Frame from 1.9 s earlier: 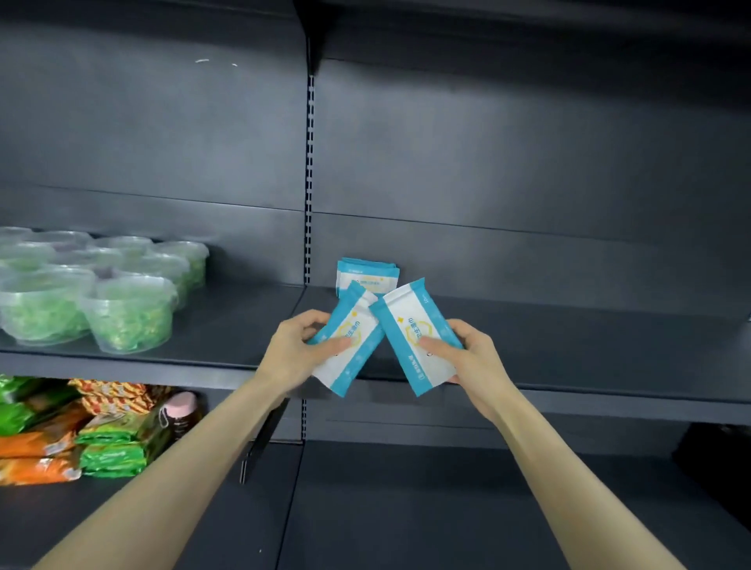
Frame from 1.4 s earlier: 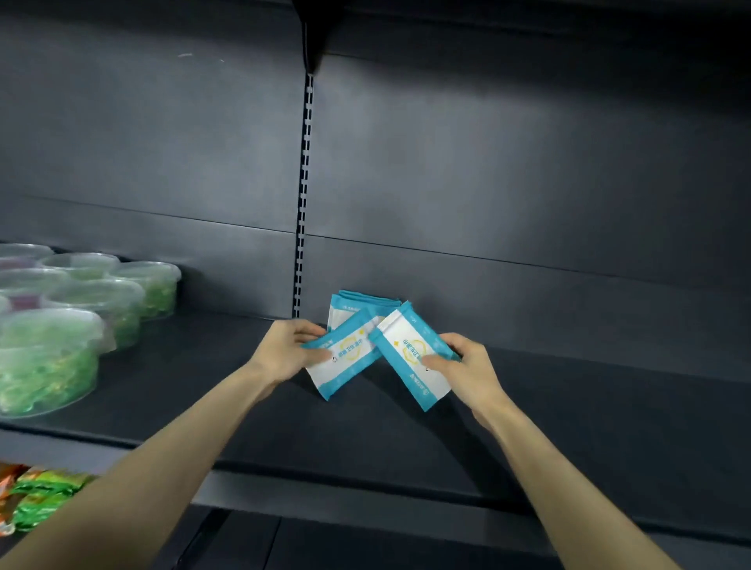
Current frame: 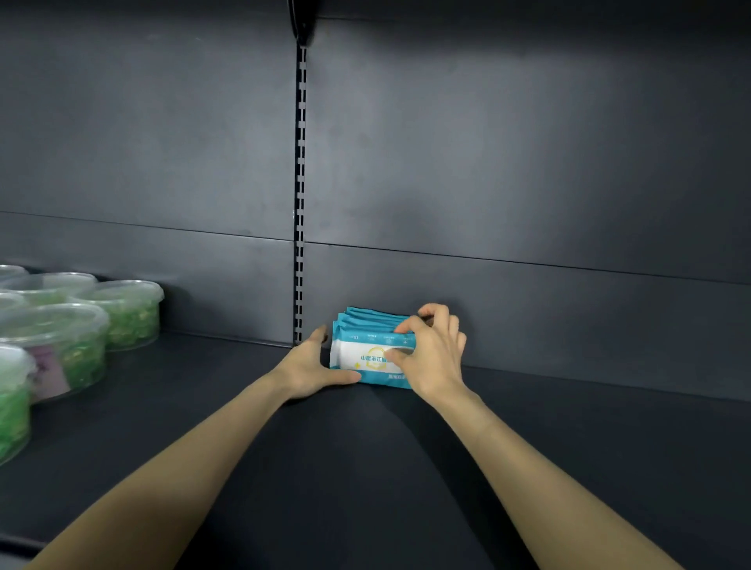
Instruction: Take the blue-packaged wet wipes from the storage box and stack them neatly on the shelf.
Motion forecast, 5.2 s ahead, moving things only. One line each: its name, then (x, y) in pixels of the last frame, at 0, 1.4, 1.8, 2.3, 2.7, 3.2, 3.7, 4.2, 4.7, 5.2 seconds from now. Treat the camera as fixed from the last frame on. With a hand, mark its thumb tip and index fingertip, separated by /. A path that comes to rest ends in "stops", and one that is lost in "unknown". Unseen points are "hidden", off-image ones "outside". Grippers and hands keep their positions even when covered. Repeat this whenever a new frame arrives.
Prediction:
left hand: (361, 377)/(332, 326) (361, 377)/(348, 338) (360, 380)/(347, 341) (360, 379)/(357, 341) (348, 371)/(326, 308) (348, 362)/(333, 304) (341, 382)/(338, 307) outside outside outside
right hand: (389, 346)/(398, 324) (393, 375)/(406, 323) (393, 374)/(404, 314) (398, 376)/(405, 318) (388, 369)/(402, 313) (397, 365)/(405, 308) (429, 395)/(443, 331) outside outside outside

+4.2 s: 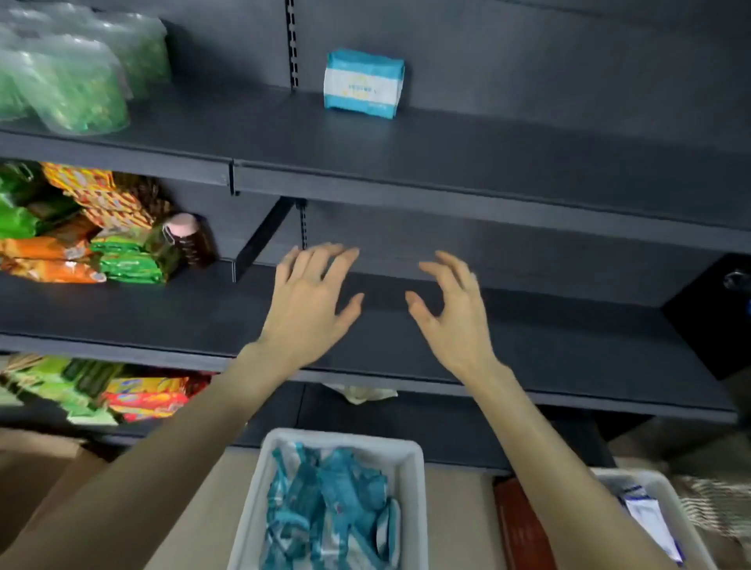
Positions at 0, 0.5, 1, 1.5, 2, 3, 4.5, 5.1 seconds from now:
blue wet wipes pack: hidden hidden (304, 485) (302, 487) (321, 483) (316, 301) (350, 61) (352, 63)
blue wet wipes pack: (344, 499) (344, 499) (344, 499) (345, 496) (363, 477) (349, 300) (410, 77) (404, 71)
left hand: (358, 293)/(351, 256) (327, 477)/(318, 449) (311, 502)/(290, 487) (306, 495)/(290, 498) (330, 487)/(334, 473) (313, 281)/(342, 287) (338, 70)/(334, 51) (344, 64)/(343, 58)
right hand: (410, 293)/(420, 265) (375, 480)/(379, 458) (338, 501)/(354, 490) (337, 498)/(347, 498) (363, 479)/(361, 473) (339, 290)/(323, 298) (407, 66)/(416, 51) (407, 63)/(409, 48)

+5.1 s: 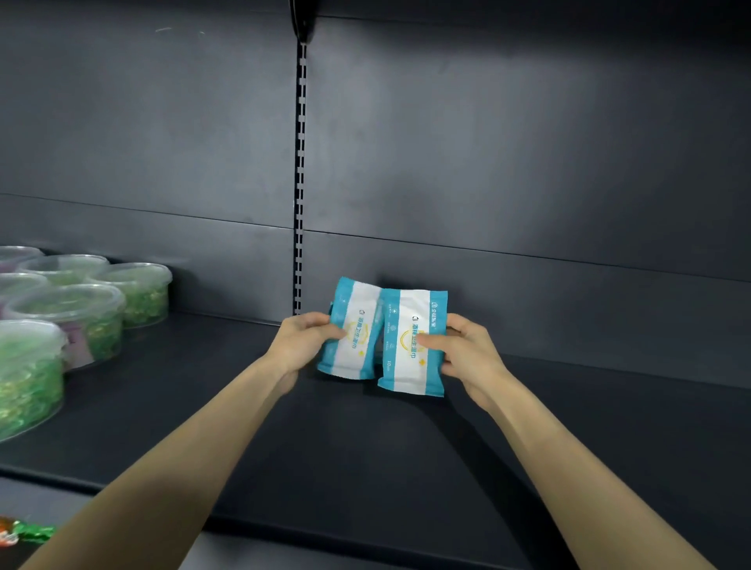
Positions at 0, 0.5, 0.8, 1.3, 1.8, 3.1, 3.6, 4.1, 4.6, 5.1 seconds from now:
blue wet wipes pack: (414, 341) (412, 337) (388, 334) (363, 355) (369, 351) (369, 344) (370, 338) stops
left hand: (344, 332)/(343, 326) (349, 334)/(347, 322) (343, 349)/(340, 328) (343, 364)/(342, 337) (343, 354)/(349, 340) (345, 351)/(324, 329) (313, 343)/(306, 287) outside outside outside
right hand: (417, 338)/(419, 321) (416, 319)/(425, 309) (391, 314)/(387, 305) (362, 336)/(364, 309) (393, 367)/(404, 318) (397, 364)/(397, 307) (388, 358)/(402, 310) outside outside outside

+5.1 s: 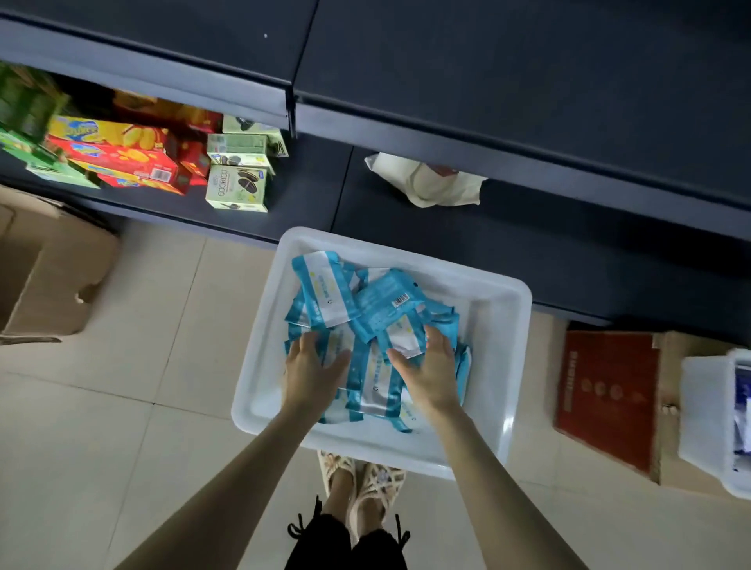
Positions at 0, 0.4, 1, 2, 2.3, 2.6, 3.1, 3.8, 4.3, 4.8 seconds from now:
blue wet wipes pack: (337, 350) (341, 354) (337, 392) hidden hidden hidden hidden hidden hidden hidden
blue wet wipes pack: (404, 336) (401, 338) (425, 366) hidden hidden hidden hidden hidden hidden hidden
left hand: (347, 349)/(324, 337) (349, 350)/(321, 345) (338, 386)/(317, 380) unknown
right hand: (388, 350)/(420, 326) (385, 330)/(410, 333) (420, 381)/(442, 368) unknown

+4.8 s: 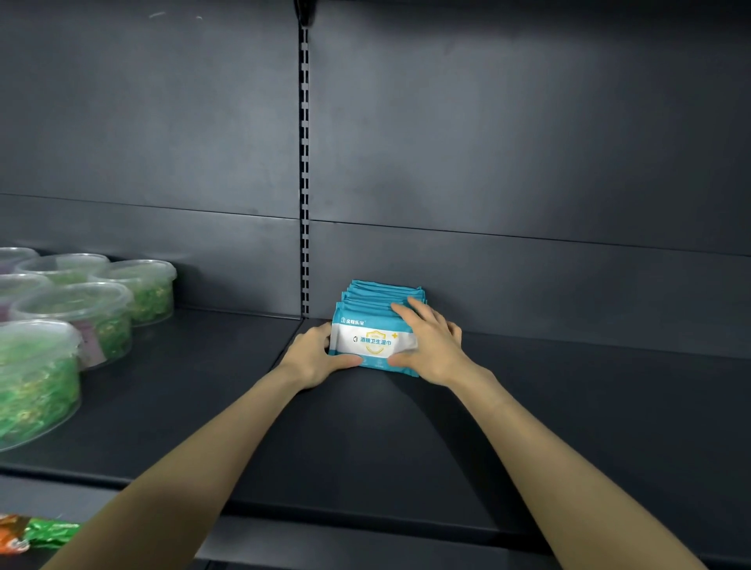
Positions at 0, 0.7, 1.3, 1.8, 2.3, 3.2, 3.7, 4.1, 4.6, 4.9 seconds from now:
blue wet wipes pack: hidden hidden hidden outside outside outside outside outside outside (342, 430)
blue wet wipes pack: outside outside outside outside outside outside outside outside outside (496, 424)
left hand: (359, 359)/(347, 331) (343, 341)/(327, 326) (327, 480)/(314, 397) outside outside outside outside outside outside (311, 411)/(303, 407)
right hand: (389, 357)/(394, 298) (392, 354)/(403, 292) (408, 475)/(423, 409) outside outside outside outside outside outside/(572, 551) (523, 442)/(528, 404)

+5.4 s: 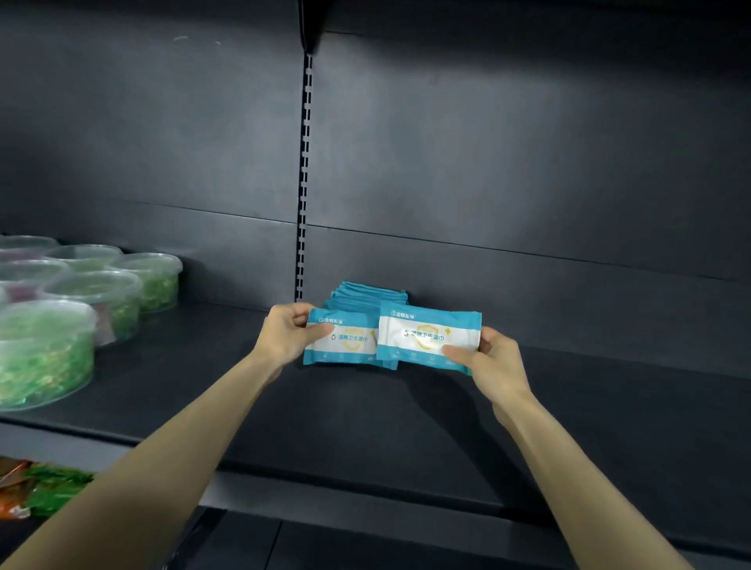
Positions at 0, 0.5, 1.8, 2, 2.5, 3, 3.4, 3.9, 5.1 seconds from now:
blue wet wipes pack: (428, 338) (409, 344) (357, 345) (357, 344) (358, 349) (358, 349) (358, 349) hidden hidden
left hand: (331, 329)/(329, 320) (336, 330)/(322, 311) (339, 350)/(335, 329) (337, 352)/(333, 334) (324, 323)/(313, 291) (298, 477)/(298, 407) outside outside outside
right hand: (443, 346)/(453, 330) (422, 355)/(430, 335) (373, 363)/(386, 305) (371, 364)/(387, 304) (385, 334)/(402, 294) (381, 486)/(402, 420) outside outside outside

